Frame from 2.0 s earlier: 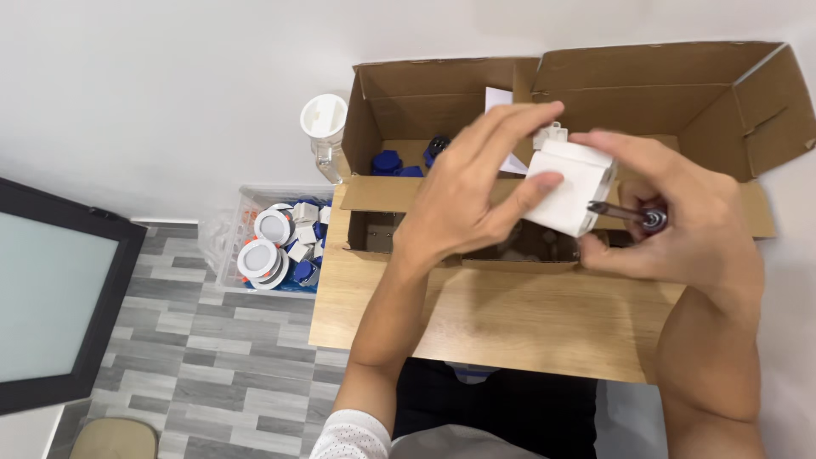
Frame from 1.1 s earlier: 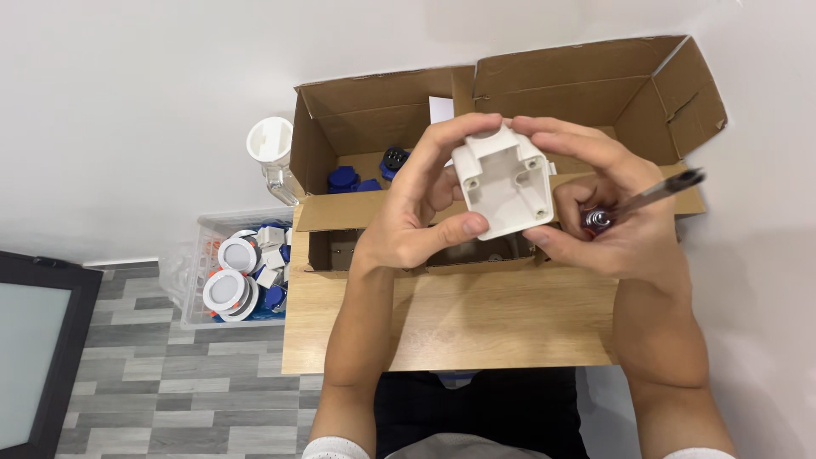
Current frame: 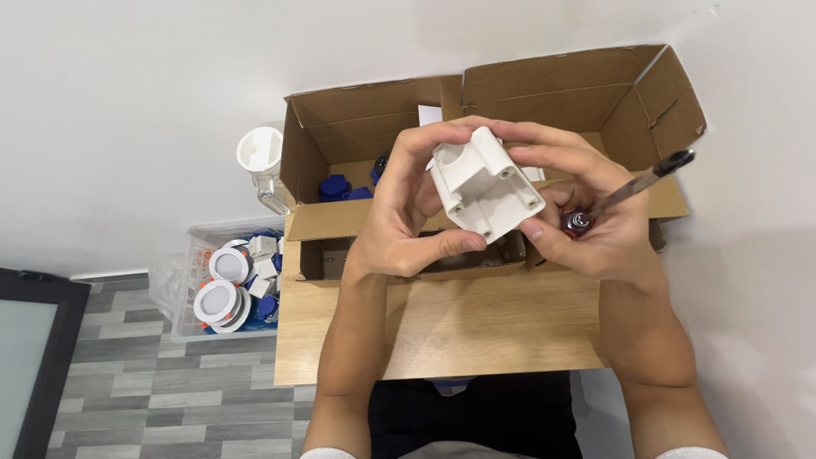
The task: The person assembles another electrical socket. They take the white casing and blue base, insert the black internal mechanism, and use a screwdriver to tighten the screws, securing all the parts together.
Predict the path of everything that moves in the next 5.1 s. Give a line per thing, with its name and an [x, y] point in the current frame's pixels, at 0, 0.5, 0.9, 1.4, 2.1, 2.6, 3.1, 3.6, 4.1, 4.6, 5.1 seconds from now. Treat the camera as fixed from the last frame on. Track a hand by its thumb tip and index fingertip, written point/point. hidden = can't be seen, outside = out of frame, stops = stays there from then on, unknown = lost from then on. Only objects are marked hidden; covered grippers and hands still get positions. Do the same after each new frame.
orange-handled screwdriver: [597, 210] [596, 210] [595, 208] [594, 204] [582, 191] [586, 188] [584, 187] [595, 179] stops
left hand: [483, 241]/[466, 142] [481, 245]/[460, 142] [484, 245]/[458, 143] [502, 233]/[463, 129] [498, 223]/[475, 140] [486, 225]/[444, 150] [481, 203]/[453, 154] [486, 193]/[475, 167] [496, 198]/[489, 175] stops
right hand: [523, 217]/[518, 156] [522, 214]/[514, 158] [522, 215]/[515, 159] [527, 210]/[519, 153] [511, 209]/[514, 144] [506, 219]/[522, 141] [505, 212]/[520, 145] [532, 180]/[530, 155] [529, 181]/[537, 163] stops

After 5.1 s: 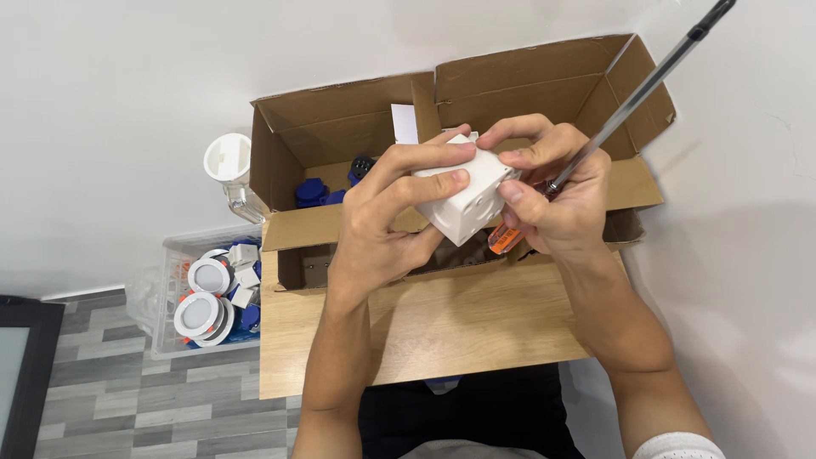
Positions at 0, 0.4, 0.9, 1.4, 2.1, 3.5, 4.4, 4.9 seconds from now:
orange-handled screwdriver: [569, 173] [569, 171] [567, 170] [564, 169] [563, 168] [555, 164] stops

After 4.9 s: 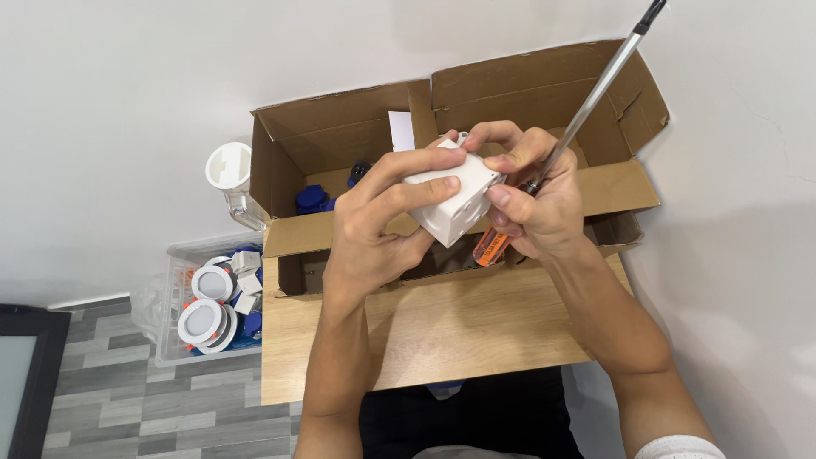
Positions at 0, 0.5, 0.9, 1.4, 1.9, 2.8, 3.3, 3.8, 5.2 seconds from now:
white plastic casing: [456, 194] [451, 191] [460, 151] [496, 146] [518, 139] hidden hidden hidden [516, 187]
orange-handled screwdriver: [546, 171] [543, 165] [511, 159] [522, 128] [569, 107] [496, 314] [522, 303] [523, 307] [527, 316]
white and blue socket: hidden hidden hidden hidden hidden hidden hidden [204, 301] [428, 362]
left hand: [455, 198]/[455, 189] [455, 202]/[450, 185] [459, 167]/[458, 126] [415, 158]/[405, 131] [371, 189]/[357, 167] [240, 299]/[220, 295] [268, 277]/[238, 279] [224, 312]/[190, 315] [426, 367]/[421, 350]
right hand: [494, 189]/[505, 175] [489, 186]/[498, 170] [455, 175]/[464, 114] [497, 124]/[522, 86] [517, 120]/[531, 105] [488, 320]/[474, 315] [513, 293]/[513, 291] [515, 300]/[521, 290] [433, 378]/[425, 345]

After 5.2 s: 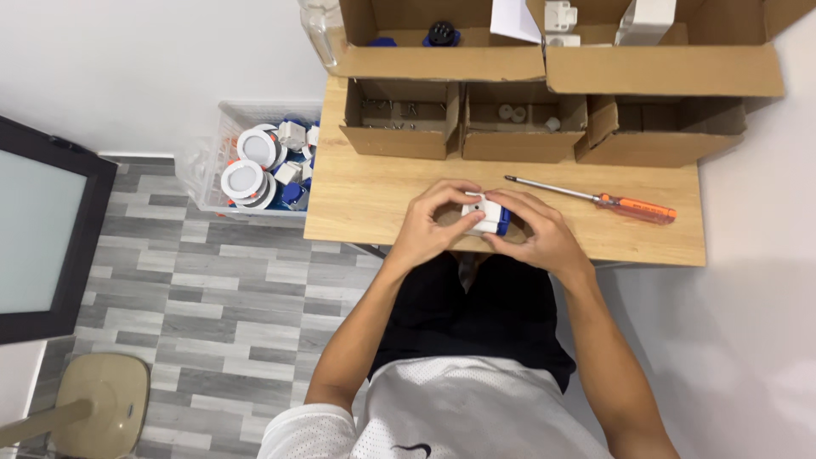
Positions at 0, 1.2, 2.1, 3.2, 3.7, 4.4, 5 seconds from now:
orange-handled screwdriver: [594, 199] [594, 199] [594, 199] [594, 199] [602, 210] [599, 259] [593, 262]
small white threaded cap: hidden hidden [473, 171] [547, 104] stops
left hand: [484, 218]/[484, 201] [478, 213]/[486, 200] [483, 169]/[483, 167] [502, 228]/[508, 202] [498, 232]/[504, 202] stops
right hand: [485, 235]/[487, 198] [487, 234]/[490, 197] [486, 235]/[490, 196] [544, 231]/[555, 189] [628, 228]/[646, 210] [647, 269]/[648, 259] [635, 266]/[630, 259]

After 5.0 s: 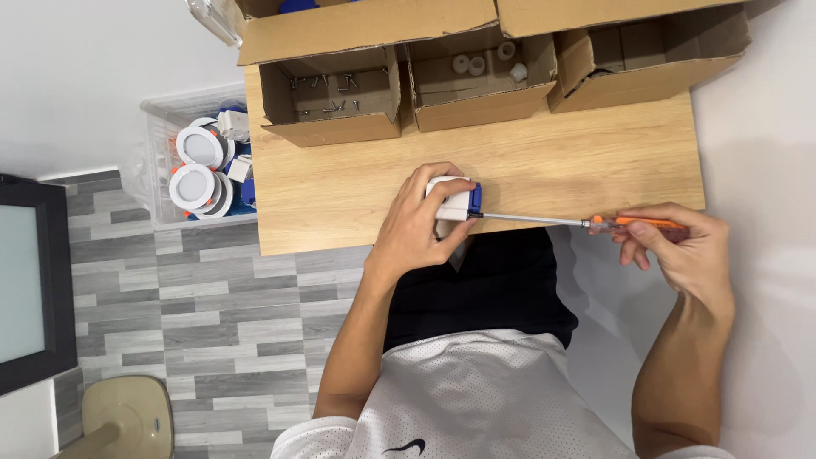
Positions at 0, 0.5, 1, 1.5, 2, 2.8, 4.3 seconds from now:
right hand: [633, 222]/[626, 215] [634, 237]/[623, 213] [626, 237]/[640, 221] [629, 233]/[633, 224] [632, 220]/[627, 219] [627, 238]/[641, 225] [637, 220]/[629, 219]

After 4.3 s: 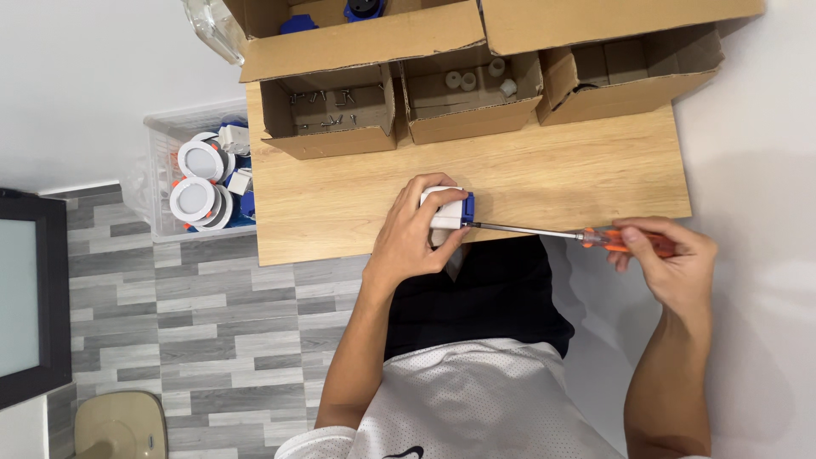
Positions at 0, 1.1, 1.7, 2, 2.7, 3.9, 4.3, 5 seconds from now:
orange-handled screwdriver: [578, 236] [579, 236] [579, 237] [583, 234] [598, 238] [600, 222] [589, 222] [577, 226]
left hand: [468, 226]/[463, 194] [467, 225]/[462, 195] [462, 228]/[462, 194] [465, 226]/[461, 194] [474, 227]/[471, 221] [474, 233]/[455, 195] [466, 227]/[461, 200] [473, 236]/[466, 200]
right hand: [625, 228]/[618, 227] [634, 227]/[620, 222] [634, 226]/[621, 228] [622, 246]/[631, 236] [633, 257]/[648, 255] [660, 239]/[666, 226] [648, 234]/[654, 224] [633, 232]/[636, 224]

